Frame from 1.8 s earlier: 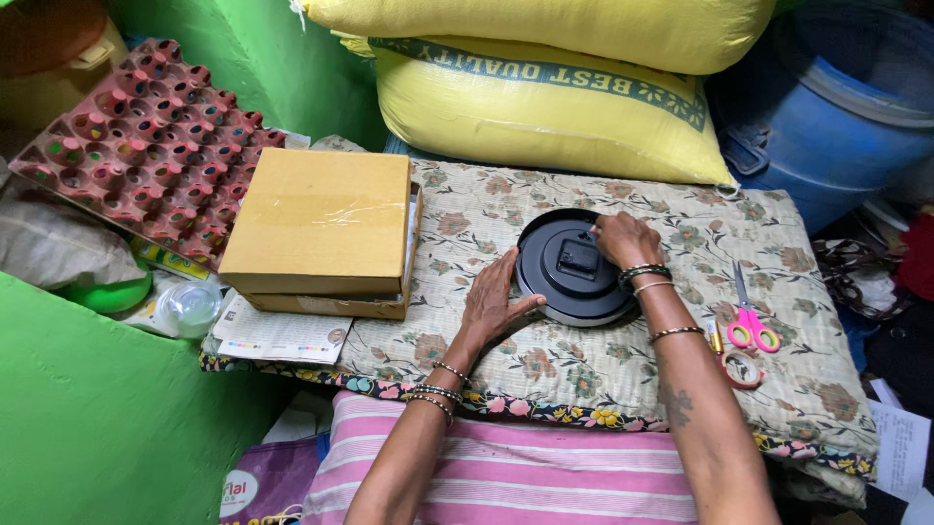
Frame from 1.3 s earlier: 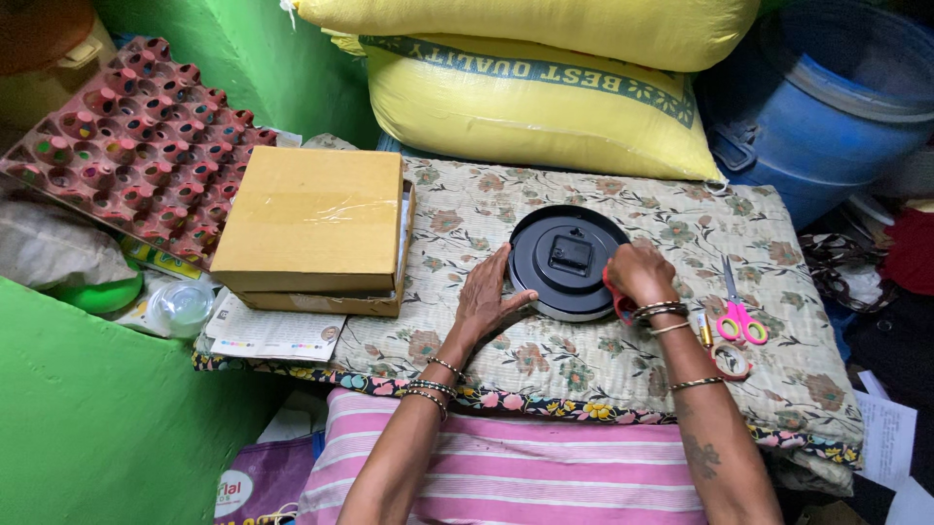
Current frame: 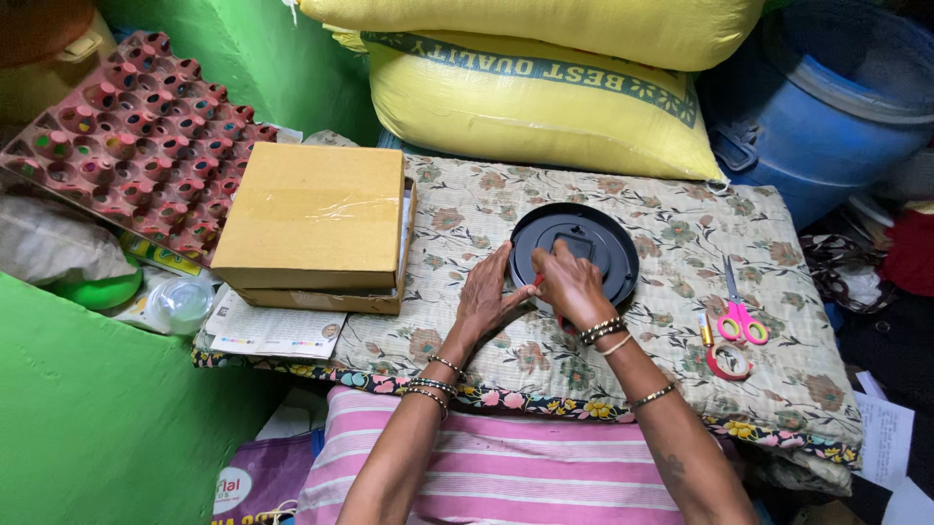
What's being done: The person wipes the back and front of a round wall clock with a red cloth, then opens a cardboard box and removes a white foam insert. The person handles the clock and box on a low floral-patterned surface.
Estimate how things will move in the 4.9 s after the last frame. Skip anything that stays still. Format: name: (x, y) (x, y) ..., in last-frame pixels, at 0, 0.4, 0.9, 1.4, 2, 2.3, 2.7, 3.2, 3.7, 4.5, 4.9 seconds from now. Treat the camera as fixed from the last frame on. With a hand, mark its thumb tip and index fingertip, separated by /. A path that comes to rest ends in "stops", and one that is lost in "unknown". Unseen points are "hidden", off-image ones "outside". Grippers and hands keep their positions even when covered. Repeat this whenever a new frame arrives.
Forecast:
red cloth: (541, 280) (519, 263) (574, 294) (516, 247) (539, 242) (544, 242) (554, 226) (545, 231) (601, 262) (581, 214) (532, 221)
right hand: (531, 291)/(543, 270) (516, 258)/(520, 247) (584, 295)/(576, 285) (527, 238)/(522, 238) (556, 258)/(538, 251) (560, 249)/(547, 248) (565, 241)/(559, 241) (556, 246)/(550, 247) (617, 280)/(599, 278) (586, 225)/(582, 228) (542, 227)/(530, 228)

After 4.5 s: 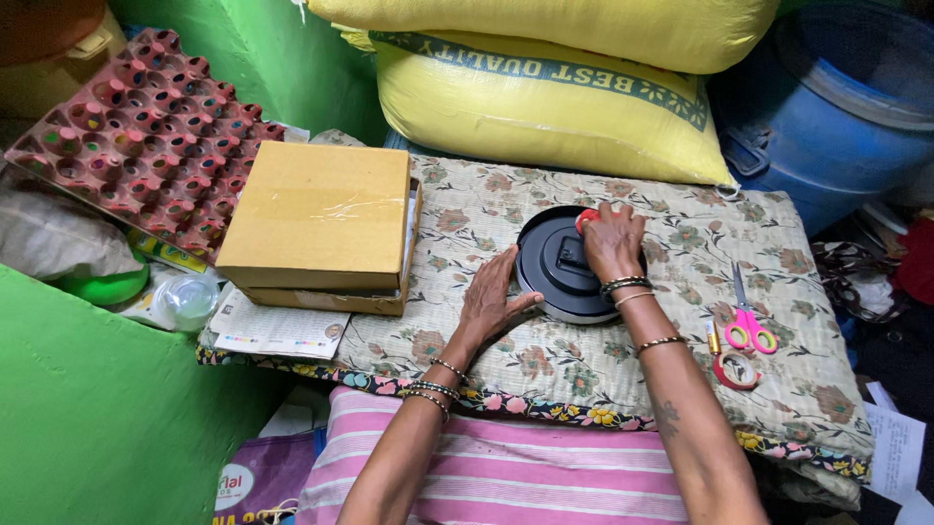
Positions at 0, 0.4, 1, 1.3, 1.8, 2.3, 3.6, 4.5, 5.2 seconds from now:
red cloth: (588, 220) (538, 226) (545, 224) (560, 218) (581, 223) (550, 225) (525, 265) (541, 283) (548, 293)
right hand: (592, 231)/(589, 234) (548, 232)/(536, 233) (549, 242)/(547, 241) (549, 226)/(559, 226) (579, 228)/(580, 227) (568, 214)/(560, 203) (539, 267)/(524, 260) (559, 297)/(552, 285) (576, 304)/(544, 287)

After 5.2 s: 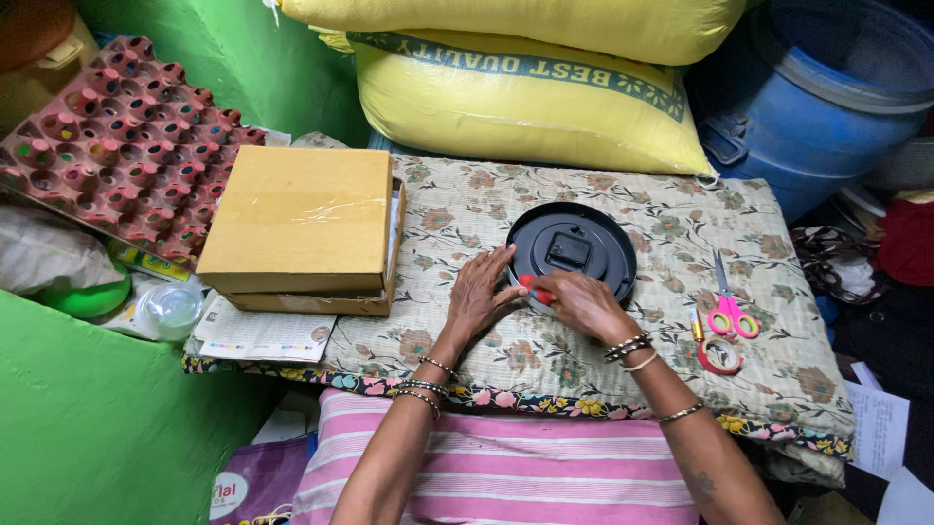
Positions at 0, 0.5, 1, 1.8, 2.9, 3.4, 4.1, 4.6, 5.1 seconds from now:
red cloth: (536, 289) (599, 294) (565, 300) (611, 249) (520, 227) (524, 217) (515, 233) (556, 217) (524, 219)
right hand: (563, 298)/(532, 282) (611, 284)/(598, 286) (592, 306)/(566, 303) (607, 271)/(609, 272) (535, 221)/(523, 223) (527, 237)/(514, 239) (521, 260)/(514, 260) (567, 223)/(554, 219) (525, 250)/(513, 250)

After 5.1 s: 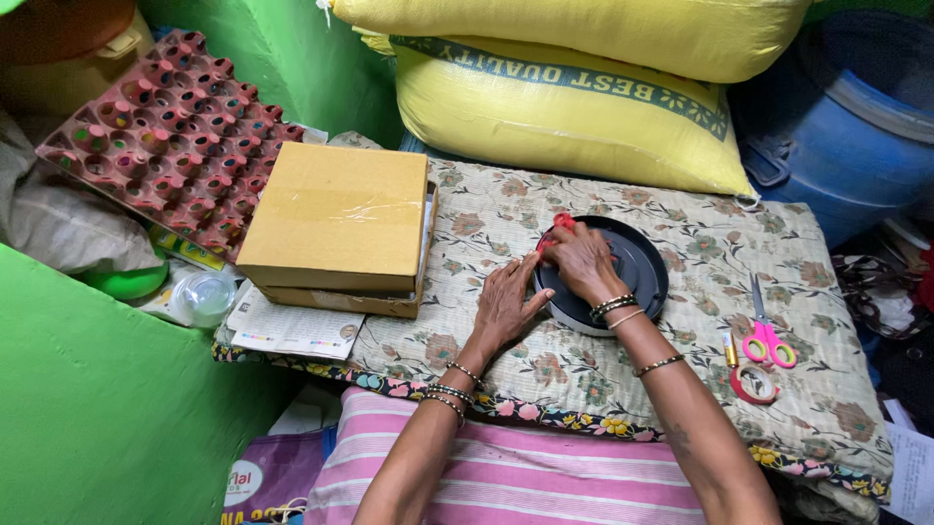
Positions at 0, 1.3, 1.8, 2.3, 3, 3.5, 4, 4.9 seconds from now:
red cloth: (559, 227) (593, 229) (575, 263) (587, 273) (622, 237) (637, 274) (584, 278) (637, 295)
right hand: (557, 259)/(544, 258) (605, 257)/(585, 242) (597, 272)/(578, 269) (610, 283)/(582, 285) (634, 249)/(614, 245) (661, 305)/(629, 285) (599, 292)/(580, 281) (644, 316)/(633, 312)

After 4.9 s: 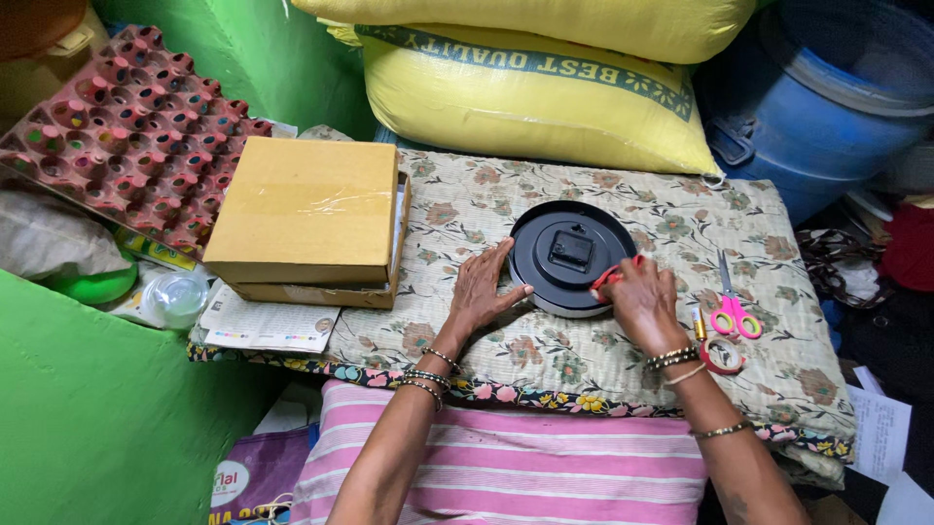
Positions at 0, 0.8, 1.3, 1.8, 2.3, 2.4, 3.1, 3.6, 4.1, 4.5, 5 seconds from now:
red cloth: (607, 280) (608, 275) (601, 218) (533, 220) (536, 216) (532, 217) (545, 215) (545, 222) (546, 182) (545, 214) (536, 219)
right hand: (614, 300)/(604, 296) (606, 296)/(606, 297) (605, 231)/(594, 227) (550, 226)/(531, 204) (554, 220)/(538, 213) (553, 234)/(537, 222) (557, 224)/(551, 217) (557, 213)/(550, 218) (562, 197)/(552, 171) (563, 231)/(538, 216) (543, 221)/(530, 212)

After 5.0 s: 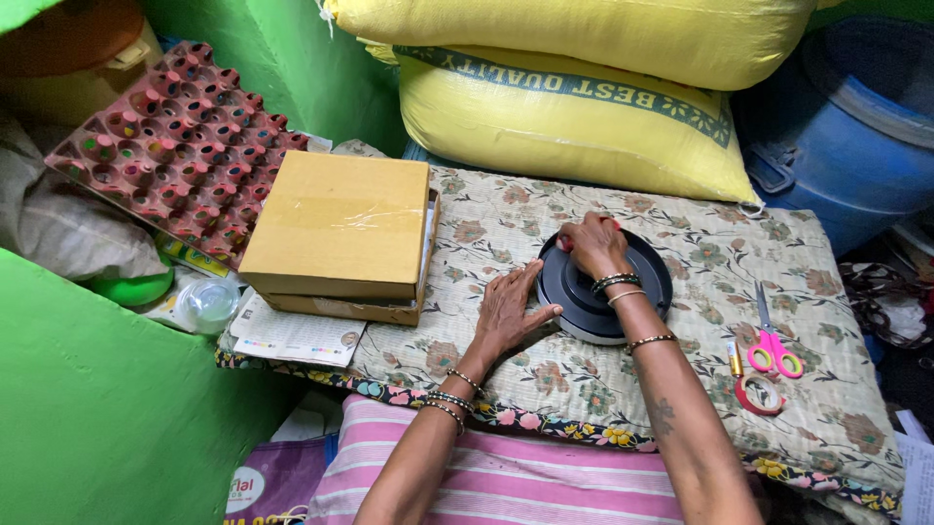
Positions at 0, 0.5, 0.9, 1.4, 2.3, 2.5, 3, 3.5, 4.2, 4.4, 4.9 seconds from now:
red cloth: (566, 241) (566, 231) (549, 246) (582, 227) (552, 281) (552, 285) (558, 292) (570, 308) (591, 319) (632, 312) (665, 254)
right hand: (574, 243)/(561, 233) (577, 232)/(576, 218) (553, 251)/(554, 238) (585, 228)/(595, 220) (569, 299)/(556, 291) (571, 298)/(557, 291) (576, 304)/(559, 295) (583, 326)/(571, 306) (616, 325)/(586, 321) (638, 312)/(637, 316) (647, 272)/(646, 273)

